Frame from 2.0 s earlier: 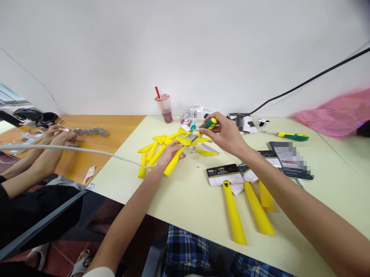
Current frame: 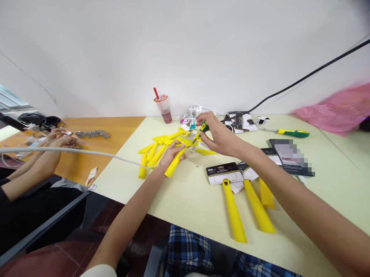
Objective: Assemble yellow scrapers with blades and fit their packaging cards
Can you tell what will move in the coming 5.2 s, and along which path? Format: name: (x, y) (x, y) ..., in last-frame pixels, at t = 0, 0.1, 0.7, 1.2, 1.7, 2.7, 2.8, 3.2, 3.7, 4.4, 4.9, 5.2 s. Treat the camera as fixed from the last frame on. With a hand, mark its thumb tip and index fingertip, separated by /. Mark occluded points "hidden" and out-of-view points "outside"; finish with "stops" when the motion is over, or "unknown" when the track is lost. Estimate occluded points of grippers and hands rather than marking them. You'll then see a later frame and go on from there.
green and yellow screwdriver: (202, 129) (203, 127) (201, 130) (201, 131) (201, 131) (202, 131) (204, 132) (200, 135) (206, 135) (206, 135) (199, 136) (209, 126)
yellow scraper with blade: (176, 158) (176, 159) (176, 158) (176, 159) (175, 159) (177, 160) (177, 160) (176, 158) (176, 157) (177, 157) (175, 154) (173, 152)
left hand: (186, 145)/(180, 144) (185, 145)/(180, 143) (184, 144)/(178, 142) (184, 145)/(179, 143) (184, 144)/(179, 142) (185, 145)/(179, 143) (186, 145)/(178, 144) (183, 144)/(176, 142) (184, 144)/(176, 142) (184, 143)/(175, 143) (181, 142)/(172, 142) (176, 138)/(167, 141)
right hand: (199, 132)/(194, 125) (200, 130)/(195, 125) (198, 133)/(196, 132) (198, 134)/(195, 132) (198, 134)/(195, 131) (197, 136)/(200, 130) (196, 134)/(205, 129) (201, 139)/(206, 131) (195, 136)/(212, 137) (200, 132)/(210, 137) (206, 128)/(211, 144) (210, 118)/(222, 132)

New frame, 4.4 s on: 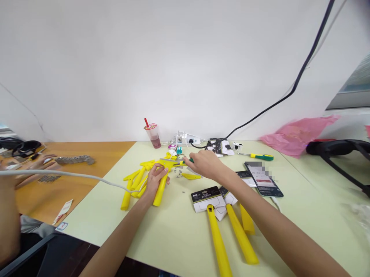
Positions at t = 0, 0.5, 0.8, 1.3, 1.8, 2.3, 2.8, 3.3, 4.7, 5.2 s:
green and yellow screwdriver: (190, 160) (184, 162) (190, 153) (231, 131) (223, 143) (220, 147) (225, 128) (217, 129) (212, 147) (217, 137)
yellow scraper with blade: (162, 183) (160, 180) (158, 178) (177, 154) (173, 169) (177, 168) (176, 149) (184, 117) (196, 149) (198, 147)
black and white packaging card: hidden hidden hidden (218, 148) (215, 148) (214, 151) (213, 145) (201, 138) (197, 141) (195, 134)
left hand: (169, 168)/(162, 169) (166, 167)/(159, 168) (162, 164)/(154, 166) (179, 148)/(170, 142) (172, 157)/(173, 148) (175, 155)/(179, 153) (171, 136)/(170, 136) (177, 106)/(178, 105) (201, 137)/(199, 134) (196, 134)/(191, 138)
right hand: (184, 158)/(193, 162) (189, 154)/(194, 168) (190, 146)/(202, 158) (217, 133)/(228, 141) (220, 151)/(225, 149) (218, 160)/(222, 153) (212, 140)/(221, 144) (203, 130)/(205, 139) (204, 139)/(207, 131) (210, 121)/(209, 134)

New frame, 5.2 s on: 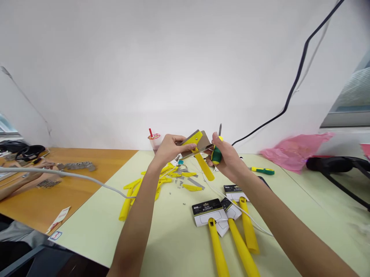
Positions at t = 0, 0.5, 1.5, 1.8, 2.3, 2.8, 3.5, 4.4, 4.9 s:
green and yellow screwdriver: (218, 148) (224, 138) (223, 139) (221, 142) (211, 200) (227, 244) (238, 229) (218, 193) (228, 200)
yellow scraper with blade: (200, 157) (197, 163) (197, 170) (200, 181) (196, 246) (218, 247) (235, 239) (232, 251) (232, 251)
black and white packaging card: (198, 145) (193, 146) (194, 148) (196, 154) (188, 206) (204, 206) (216, 202) (207, 213) (207, 213)
yellow scraper handle: hidden hidden hidden hidden hidden hidden (151, 194) (144, 198) (200, 201)
carded yellow scraper: (217, 243) (217, 243) (217, 243) (217, 243) (217, 243) (243, 273) (264, 276) (256, 265) (256, 265)
carded yellow scraper: (239, 242) (239, 242) (239, 242) (239, 242) (239, 242) (253, 257) outside (271, 276) (271, 276)
left hand: (198, 145)/(193, 148) (197, 145)/(192, 142) (198, 145)/(195, 143) (201, 153)/(199, 148) (189, 204)/(187, 202) (205, 207)/(200, 204) (207, 202)/(207, 196) (150, 185)/(151, 190) (197, 185)/(199, 185)
right hand: (211, 134)/(210, 145) (200, 149)/(216, 144) (203, 144)/(218, 144) (205, 150)/(213, 153) (202, 203)/(210, 210) (222, 253)/(216, 233) (228, 232)/(224, 221) (211, 194)/(221, 199) (213, 195)/(218, 200)

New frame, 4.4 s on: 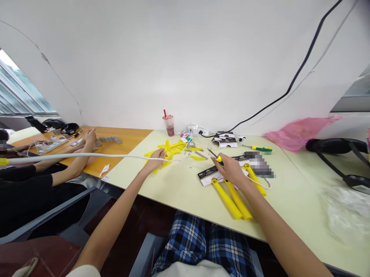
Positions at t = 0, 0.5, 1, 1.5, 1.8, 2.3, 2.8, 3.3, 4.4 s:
green and yellow screwdriver: (218, 158) (223, 159) (228, 156) (232, 154) (230, 155) (221, 156) (217, 157) (216, 156) (219, 158)
yellow scraper handle: (161, 161) (203, 162) (221, 150) (223, 151) (221, 149) (211, 156) (210, 161) (212, 162) (219, 174)
metal scraper blade: (197, 149) (197, 149) (197, 149) (211, 151) (214, 144) (194, 142) (198, 149) (200, 151) (209, 159)
left hand: (166, 151)/(166, 156) (202, 151)/(203, 152) (203, 153)/(202, 152) (203, 153)/(201, 150) (203, 147)/(201, 146) (192, 143)/(190, 140) (197, 146)/(194, 144) (200, 148)/(197, 147) (209, 156)/(208, 155)
right hand: (212, 157)/(220, 163) (212, 154)/(216, 161) (215, 153)/(223, 156) (219, 150)/(223, 155) (218, 150)/(222, 154) (210, 158)/(213, 157) (208, 160)/(210, 160) (210, 159)/(210, 161) (208, 156)/(211, 161)

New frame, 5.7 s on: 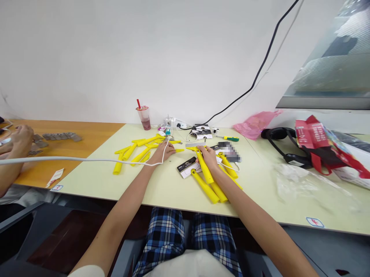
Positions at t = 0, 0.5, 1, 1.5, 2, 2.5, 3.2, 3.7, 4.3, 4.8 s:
green and yellow screwdriver: (205, 145) (206, 146) (205, 146) (203, 147) (203, 148) (200, 149) (197, 150) (195, 148) (197, 149) (198, 149)
yellow blade clamp plate: (178, 150) (178, 147) (179, 140) (181, 137) (191, 145) (191, 146) (189, 150) stops
left hand: (177, 151)/(176, 152) (179, 151)/(181, 151) (179, 141)/(179, 138) (179, 138)/(175, 134) (188, 144)/(184, 147) (188, 145)/(186, 144) (189, 147)/(190, 149) (191, 151)/(190, 151) (190, 150)/(188, 151) (190, 147)/(188, 150)
right hand: (197, 145)/(199, 149) (196, 145)/(199, 149) (196, 145)/(198, 149) (194, 146)/(197, 149) (194, 147)/(195, 149) (191, 145)/(193, 150) (187, 152)/(192, 155) (190, 149)/(193, 156) (188, 151)/(193, 155) (188, 152)/(192, 154)

